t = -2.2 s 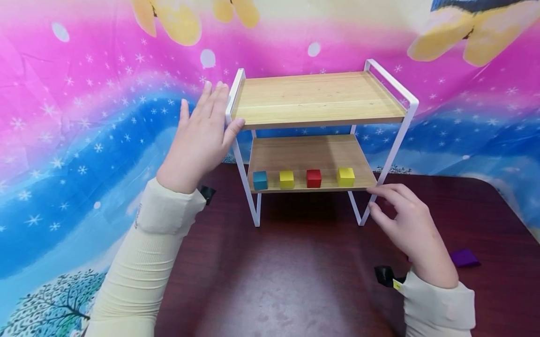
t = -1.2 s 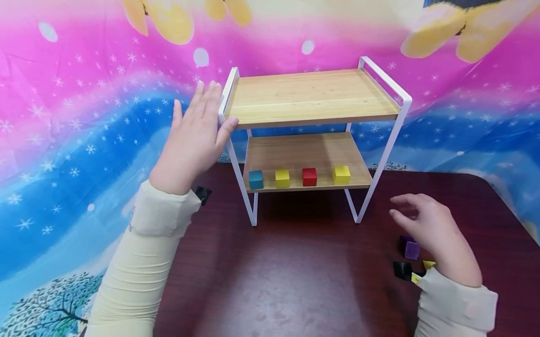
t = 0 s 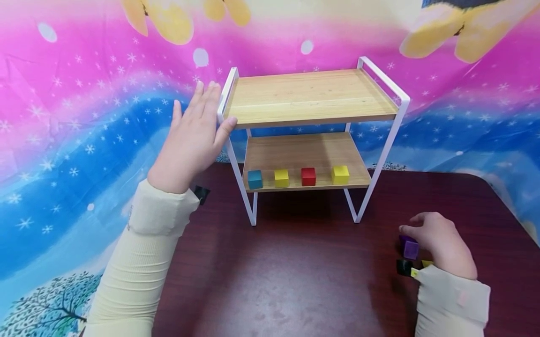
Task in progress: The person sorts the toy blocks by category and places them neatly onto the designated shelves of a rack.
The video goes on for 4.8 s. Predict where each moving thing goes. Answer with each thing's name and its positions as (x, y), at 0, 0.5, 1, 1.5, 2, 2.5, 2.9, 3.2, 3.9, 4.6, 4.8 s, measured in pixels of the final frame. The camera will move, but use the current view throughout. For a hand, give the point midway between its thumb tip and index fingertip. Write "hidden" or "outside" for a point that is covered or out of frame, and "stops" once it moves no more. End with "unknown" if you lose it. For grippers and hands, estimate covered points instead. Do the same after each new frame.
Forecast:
purple triangular block: (409, 247) (409, 247) (409, 247) (409, 247) (411, 251) (410, 250) (411, 249) (410, 246) (409, 239) (407, 236) (405, 234)
right hand: (411, 229) (411, 239) (409, 242) (412, 245) (412, 246) (413, 246) (415, 243) (416, 242) (411, 233) (409, 227) (408, 227)

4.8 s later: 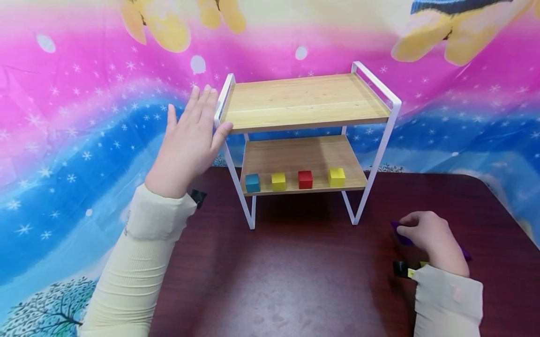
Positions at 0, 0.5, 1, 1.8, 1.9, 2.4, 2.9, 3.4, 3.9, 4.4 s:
purple triangular block: (402, 235) (399, 233) (397, 232) (397, 230) (397, 230) (395, 227) (393, 223) (391, 219) (386, 217) (384, 216)
right hand: (405, 228) (402, 227) (400, 227) (399, 226) (399, 226) (397, 224) (395, 223) (392, 222) (388, 221) (385, 219)

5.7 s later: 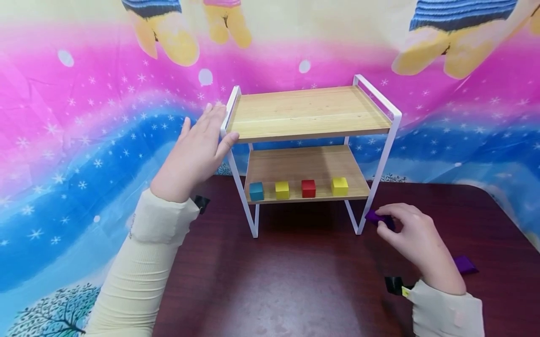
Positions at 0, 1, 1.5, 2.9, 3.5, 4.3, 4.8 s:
purple triangular block: (380, 219) (373, 210) (364, 205) (355, 187) (352, 174) (344, 167) (341, 160)
right hand: (381, 220) (377, 211) (370, 207) (359, 189) (356, 176) (347, 169) (343, 161)

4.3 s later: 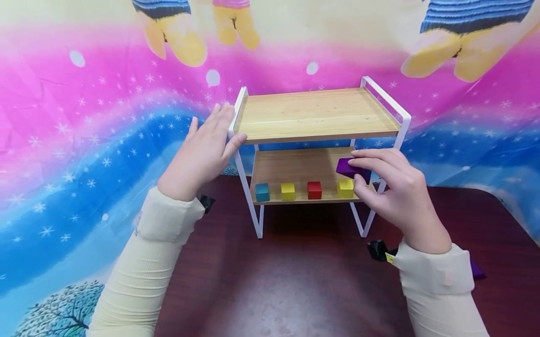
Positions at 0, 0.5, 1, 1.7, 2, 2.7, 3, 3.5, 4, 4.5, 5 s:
purple triangular block: (353, 169) (350, 163) (346, 156) (335, 146) (328, 142) (312, 134) (307, 131) (294, 127) (279, 124) (270, 125) (266, 129)
right hand: (355, 172) (352, 164) (348, 157) (335, 147) (329, 143) (312, 133) (307, 130) (292, 124) (275, 121) (265, 123) (260, 127)

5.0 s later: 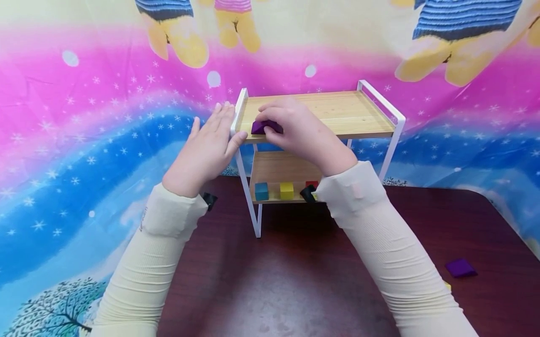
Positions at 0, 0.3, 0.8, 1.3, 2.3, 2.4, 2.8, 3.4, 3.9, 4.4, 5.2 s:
right hand: (261, 126) (260, 129) (260, 128) (260, 126) (267, 123) (268, 123) (273, 131) (292, 146) (311, 166) (328, 180) (364, 190)

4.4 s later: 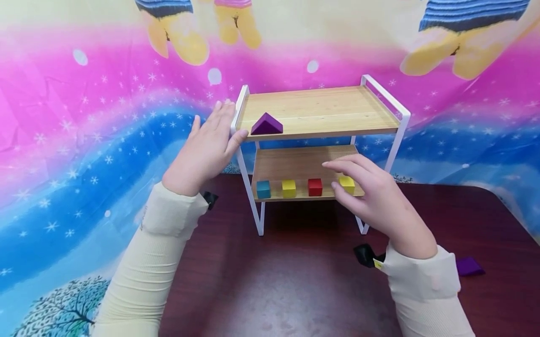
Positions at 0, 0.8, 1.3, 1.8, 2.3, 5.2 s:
right hand: (331, 178) (368, 188) (389, 196) (402, 210) (418, 226) unknown

